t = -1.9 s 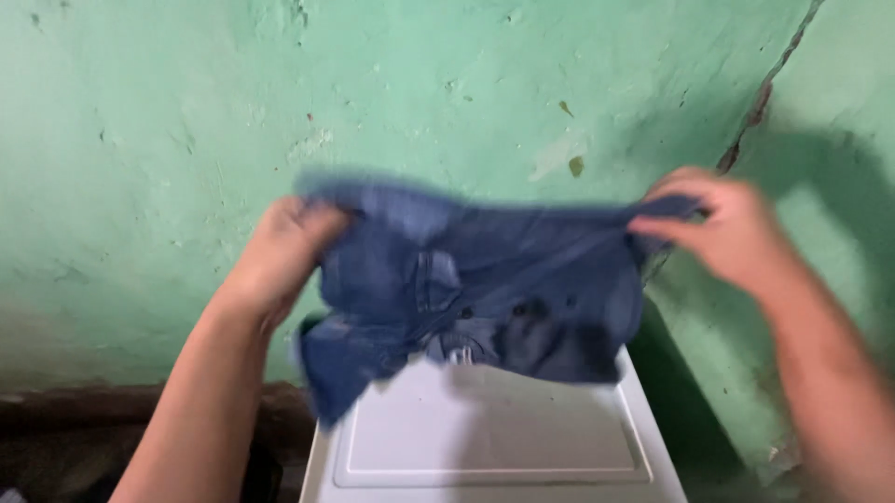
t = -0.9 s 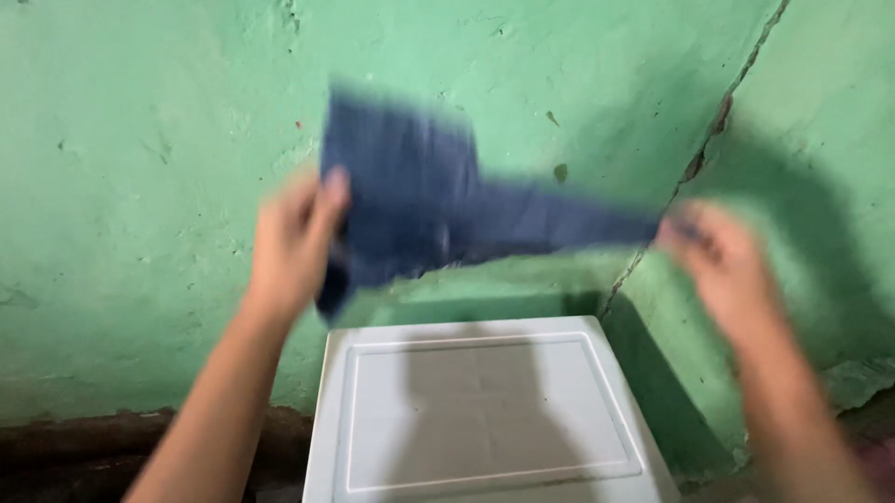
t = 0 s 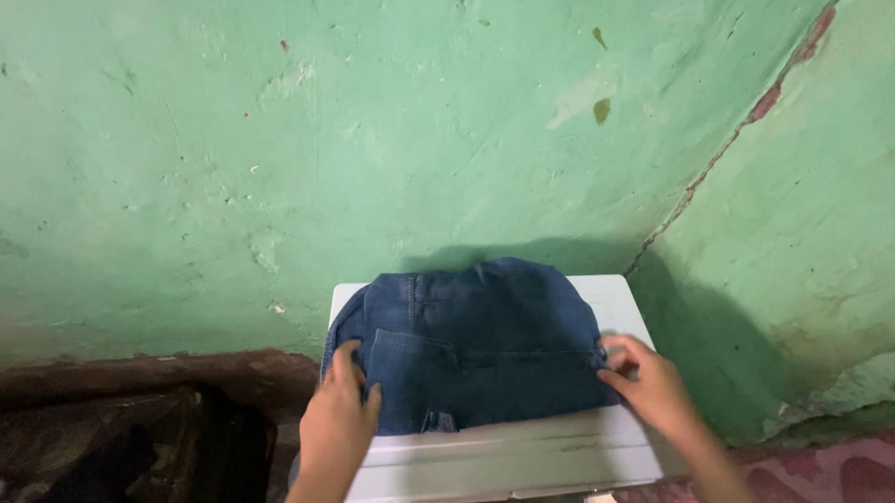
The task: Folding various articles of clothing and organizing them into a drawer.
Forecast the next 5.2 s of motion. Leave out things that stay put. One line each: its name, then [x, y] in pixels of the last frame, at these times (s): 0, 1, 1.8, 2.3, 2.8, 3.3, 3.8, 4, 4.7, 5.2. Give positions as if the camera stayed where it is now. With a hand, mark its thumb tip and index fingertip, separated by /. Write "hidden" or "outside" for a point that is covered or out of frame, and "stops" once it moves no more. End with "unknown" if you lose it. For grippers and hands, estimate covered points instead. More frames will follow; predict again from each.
blue denim shirt: [475, 347] [480, 358] [470, 377] [466, 374] [422, 380] [398, 380] [405, 372] [405, 366] outside hidden
left hand: [379, 385]/[364, 346] [390, 269]/[379, 269] [440, 356]/[429, 300] [452, 390]/[425, 306] [408, 330]/[419, 312] [392, 334]/[376, 301] [386, 343]/[394, 327] [387, 339]/[394, 327] outside/[26, 498] unknown
right hand: [599, 374]/[601, 348] [554, 288]/[565, 280] [535, 350]/[545, 310] [570, 348]/[604, 353] [483, 340]/[509, 311] [404, 381]/[422, 333] [452, 352]/[476, 347] [421, 330]/[429, 317] [264, 474]/outside unknown

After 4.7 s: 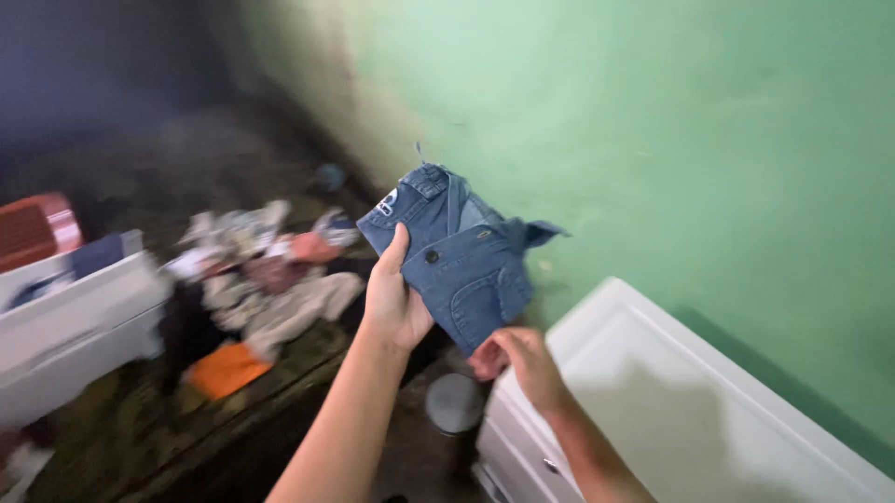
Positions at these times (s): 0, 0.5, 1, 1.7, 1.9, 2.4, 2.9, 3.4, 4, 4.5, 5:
blue denim shirt: [454, 258] [157, 302] outside outside outside outside [11, 275] [29, 271] [8, 290] outside outside
left hand: [403, 226]/[455, 225] outside/[79, 274] outside outside outside outside outside [32, 302]/[12, 269] outside outside outside
right hand: [507, 326]/[490, 347] [289, 209]/[210, 223] [12, 311]/outside outside outside outside [32, 267]/[53, 248] [26, 305]/[23, 261] [8, 311]/[12, 276] outside outside

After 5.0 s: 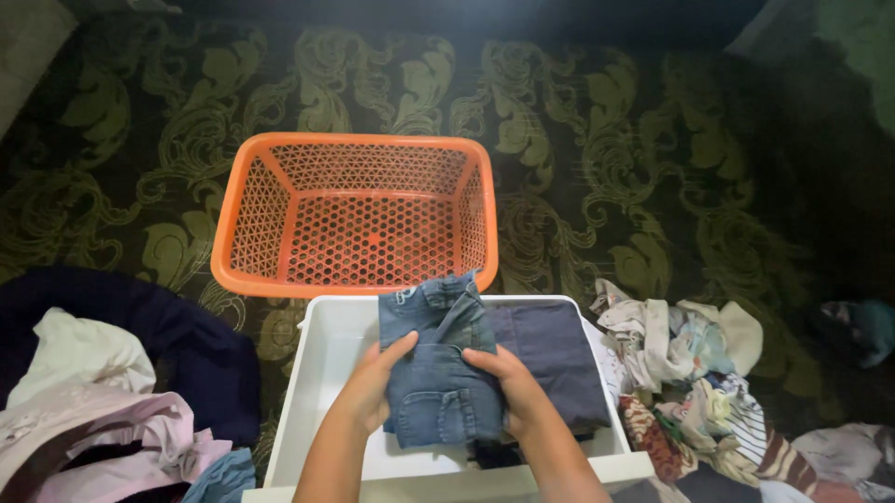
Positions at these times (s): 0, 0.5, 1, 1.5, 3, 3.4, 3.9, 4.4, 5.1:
blue denim shirt: [439, 366] [454, 356] [439, 357] [391, 368] stops
brown and cream striped garment: [783, 461] [783, 461] [783, 461] [783, 461] [789, 347] [808, 363] [547, 297] [461, 317] [436, 329]
left hand: [413, 335]/[420, 329] [443, 341]/[411, 303] [454, 352]/[455, 314] [544, 322]/[545, 275] [704, 393]/[675, 351] [803, 344]/[761, 322] [521, 292]/[474, 256] [450, 328]/[429, 275] [531, 354]/[500, 299]
right hand: [468, 351]/[455, 344] [470, 360]/[484, 314] [445, 363]/[467, 317] [551, 350]/[556, 302] [814, 367]/[797, 362] [844, 397]/[806, 371] [600, 328]/[570, 291] [489, 327]/[483, 280] [634, 359]/[632, 321]

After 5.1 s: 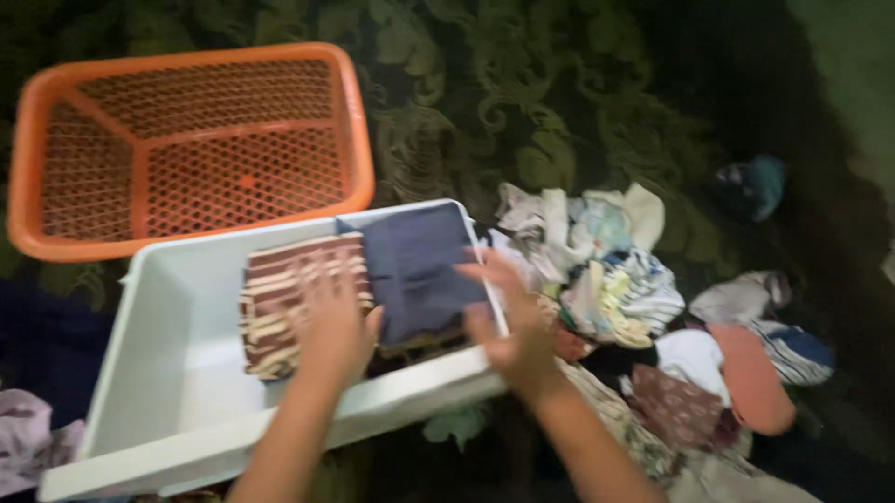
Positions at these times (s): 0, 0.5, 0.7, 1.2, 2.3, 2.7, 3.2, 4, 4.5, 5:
brown and cream striped garment: [301, 300] [215, 322] stops
maroon shirt with striped trim: hidden hidden [722, 261] [722, 261] [722, 261] [758, 337] outside hidden hidden hidden
small white garment: [692, 361] [692, 361] [665, 313] [662, 305] [687, 317] [687, 317] hidden hidden hidden hidden
salmon pink garment: [751, 377] [751, 377] [751, 377] [724, 294] [701, 336] stops
brown dotted garment: [675, 408] [632, 388] [640, 393] [662, 365] [644, 395] [656, 402] hidden hidden hidden hidden
left hand: [386, 318]/[342, 261] [611, 349]/[623, 308] [571, 365]/[573, 323] [517, 361]/[525, 354] [537, 372]/[538, 341] [547, 390]/[534, 340] [607, 431]/[566, 383] unknown
right hand: [472, 313]/[463, 270] [618, 368]/[624, 315] [638, 384]/[607, 324] [671, 327]/[666, 301] [619, 364]/[636, 353] [679, 367]/[686, 369] [818, 496]/[771, 447] unknown

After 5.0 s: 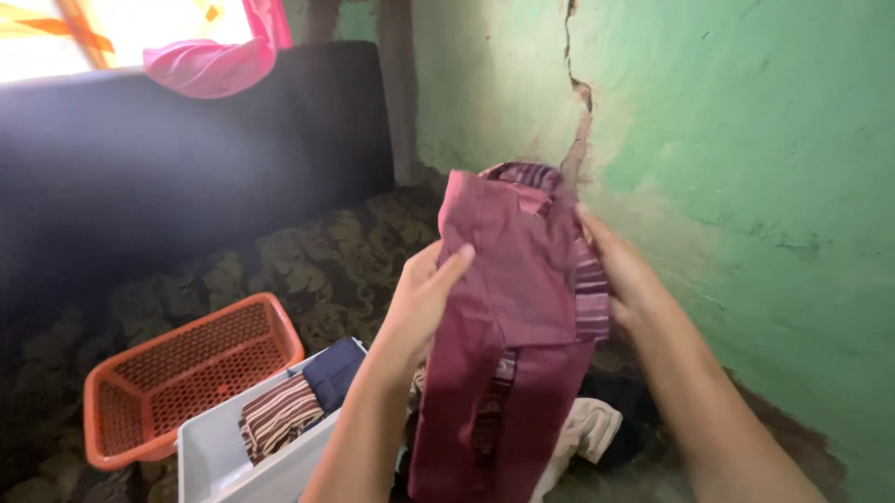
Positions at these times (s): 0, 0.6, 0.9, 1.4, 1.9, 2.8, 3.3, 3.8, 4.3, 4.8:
maroon shirt with striped trim: [510, 321] [490, 279] [520, 300] [558, 312] [655, 370] hidden hidden hidden hidden hidden
left hand: [472, 254]/[490, 247] [462, 230]/[484, 217] [488, 222]/[513, 217] [556, 239]/[595, 248] [724, 262]/[778, 251] outside outside outside outside outside
right hand: [575, 217]/[549, 226] [575, 254]/[568, 256] [608, 257]/[601, 250] [650, 319]/[650, 296] [804, 425]/[831, 380] unknown

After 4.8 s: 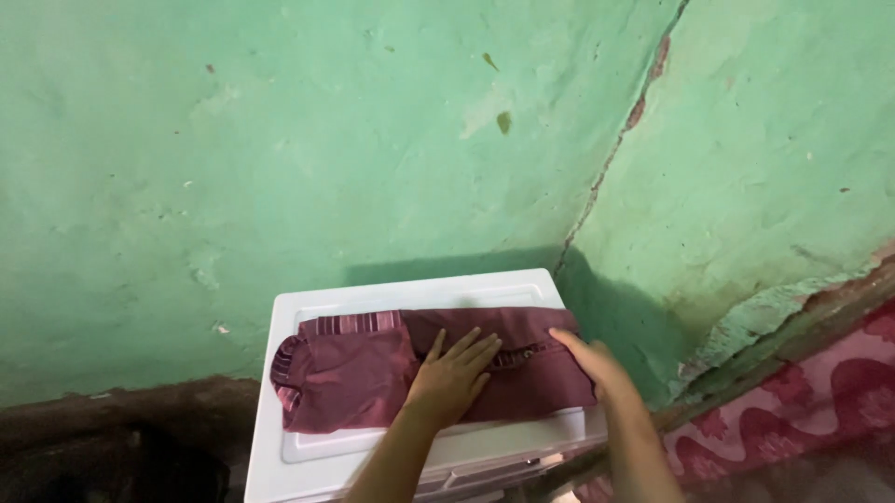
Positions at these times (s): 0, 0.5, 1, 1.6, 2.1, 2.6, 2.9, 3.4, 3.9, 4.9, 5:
maroon shirt with striped trim: [427, 367] [396, 374] [383, 369] [427, 371] [436, 374] [422, 362] [424, 368] [424, 368] [275, 384] hidden hidden
left hand: [487, 378]/[496, 341] [441, 312]/[470, 313] [448, 348]/[429, 329] [425, 339]/[425, 322] [407, 324]/[423, 334] [408, 335]/[394, 308] [397, 335]/[394, 314] [400, 348]/[368, 349] [222, 373]/[174, 394] unknown
right hand: [555, 332]/[556, 348] [469, 333]/[483, 323] [454, 367]/[458, 328] [501, 351]/[514, 343] [437, 351]/[457, 346] [419, 379]/[438, 329] [425, 375]/[447, 329] [444, 358]/[471, 346] [315, 348]/[294, 347] unknown

